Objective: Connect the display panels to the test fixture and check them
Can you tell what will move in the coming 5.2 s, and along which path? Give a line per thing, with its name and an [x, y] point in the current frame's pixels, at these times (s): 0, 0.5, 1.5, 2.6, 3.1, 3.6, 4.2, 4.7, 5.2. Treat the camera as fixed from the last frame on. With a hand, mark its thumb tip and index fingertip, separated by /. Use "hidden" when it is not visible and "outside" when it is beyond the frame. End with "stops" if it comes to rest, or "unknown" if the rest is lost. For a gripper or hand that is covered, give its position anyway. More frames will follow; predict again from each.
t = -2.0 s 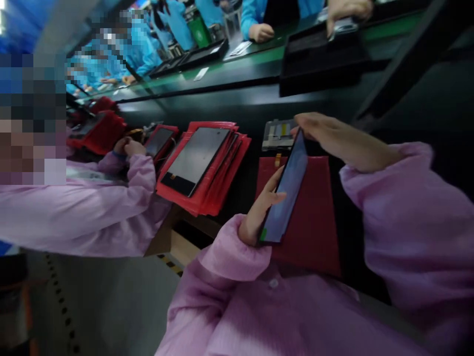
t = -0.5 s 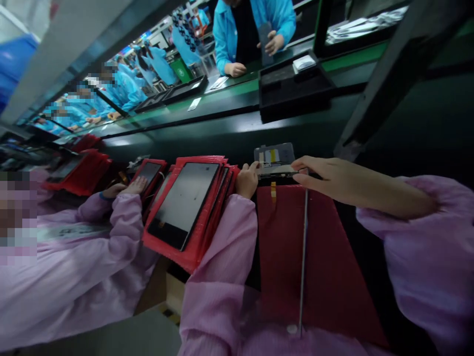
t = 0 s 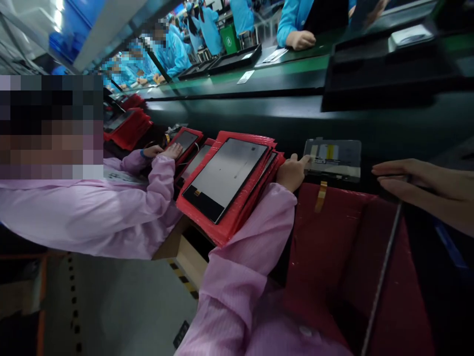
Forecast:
display panel with silver back: [382, 277] [378, 275] [368, 272] [372, 273] hidden hidden [365, 274] [363, 277] [406, 297]

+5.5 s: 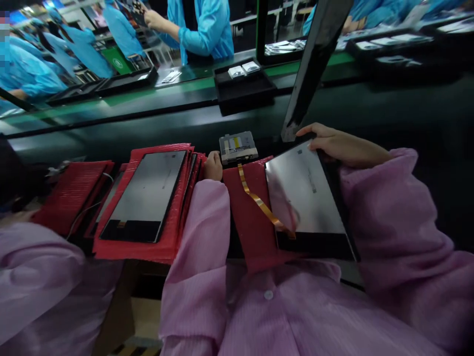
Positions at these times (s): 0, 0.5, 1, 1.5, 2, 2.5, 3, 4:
display panel with silver back: [307, 201] [292, 206] [291, 208] [289, 208] [284, 212] [277, 211] [270, 210] [269, 211]
left hand: [215, 152]/[221, 152] [226, 152]/[228, 159] [225, 161]/[228, 164] [236, 174]/[237, 158] [240, 166]/[239, 157] [240, 164]/[239, 158] [239, 172]/[240, 161] [242, 171]/[240, 162]
right hand: [308, 149]/[294, 136] [300, 157]/[289, 147] [294, 162]/[283, 152] [294, 162]/[284, 152] [285, 164]/[279, 155] unknown

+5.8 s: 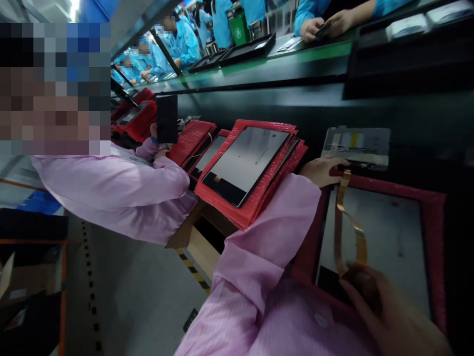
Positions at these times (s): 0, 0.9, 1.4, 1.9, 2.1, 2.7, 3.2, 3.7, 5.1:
display panel with silver back: [376, 252] [376, 252] [376, 252] [376, 252] [376, 252] [376, 252] [376, 252] [386, 256] hidden
orange flex ribbon cable: [350, 220] [335, 231] [334, 231] [333, 234] [333, 235] [333, 230] [333, 232] [334, 226] [336, 237]
left hand: [341, 180]/[351, 169] [343, 179]/[349, 169] [343, 180]/[348, 168] [341, 180]/[349, 165] [341, 181]/[348, 165] [341, 182]/[348, 166] [342, 181]/[349, 166] [349, 178]/[350, 164] [358, 154]/[348, 142]

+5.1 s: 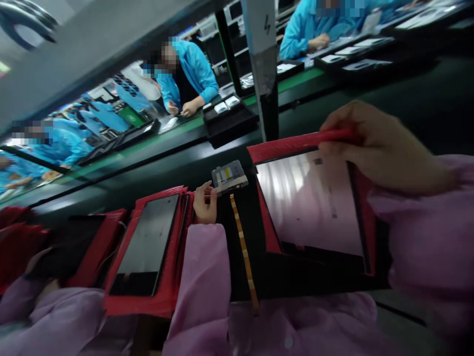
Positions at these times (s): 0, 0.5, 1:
display panel with silver back: [313, 208] [285, 217] [162, 251]
red bubble-wrap sleeve: [311, 201] [282, 208] [166, 244]
left hand: [214, 189]/[210, 183] [247, 276]/[240, 236] [94, 307]/[109, 303]

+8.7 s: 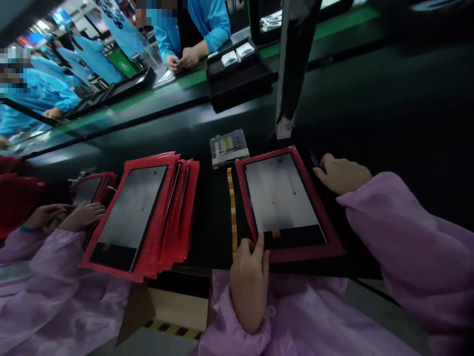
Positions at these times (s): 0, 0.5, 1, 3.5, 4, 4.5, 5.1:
display panel with silver back: [281, 201] [280, 200] [280, 200] [280, 200] [280, 200] [259, 219] [253, 213]
red bubble-wrap sleeve: [284, 205] [281, 203] [281, 203] [281, 203] [281, 203] [261, 220] [255, 216]
orange flex ribbon cable: [233, 210] [233, 210] [233, 210] [233, 210] [230, 216] [220, 210] [197, 160]
blue marker pen: [315, 159] [309, 249] [324, 222] hidden hidden [276, 203] [280, 197]
left hand: [262, 251]/[262, 232] [287, 271]/[295, 273] [270, 276]/[276, 290] [205, 272]/[219, 287] [223, 284]/[238, 284] [194, 233]/[205, 228] [182, 184]/[190, 180]
right hand: [314, 168]/[323, 170] [281, 267]/[289, 269] [304, 208]/[299, 214] unknown

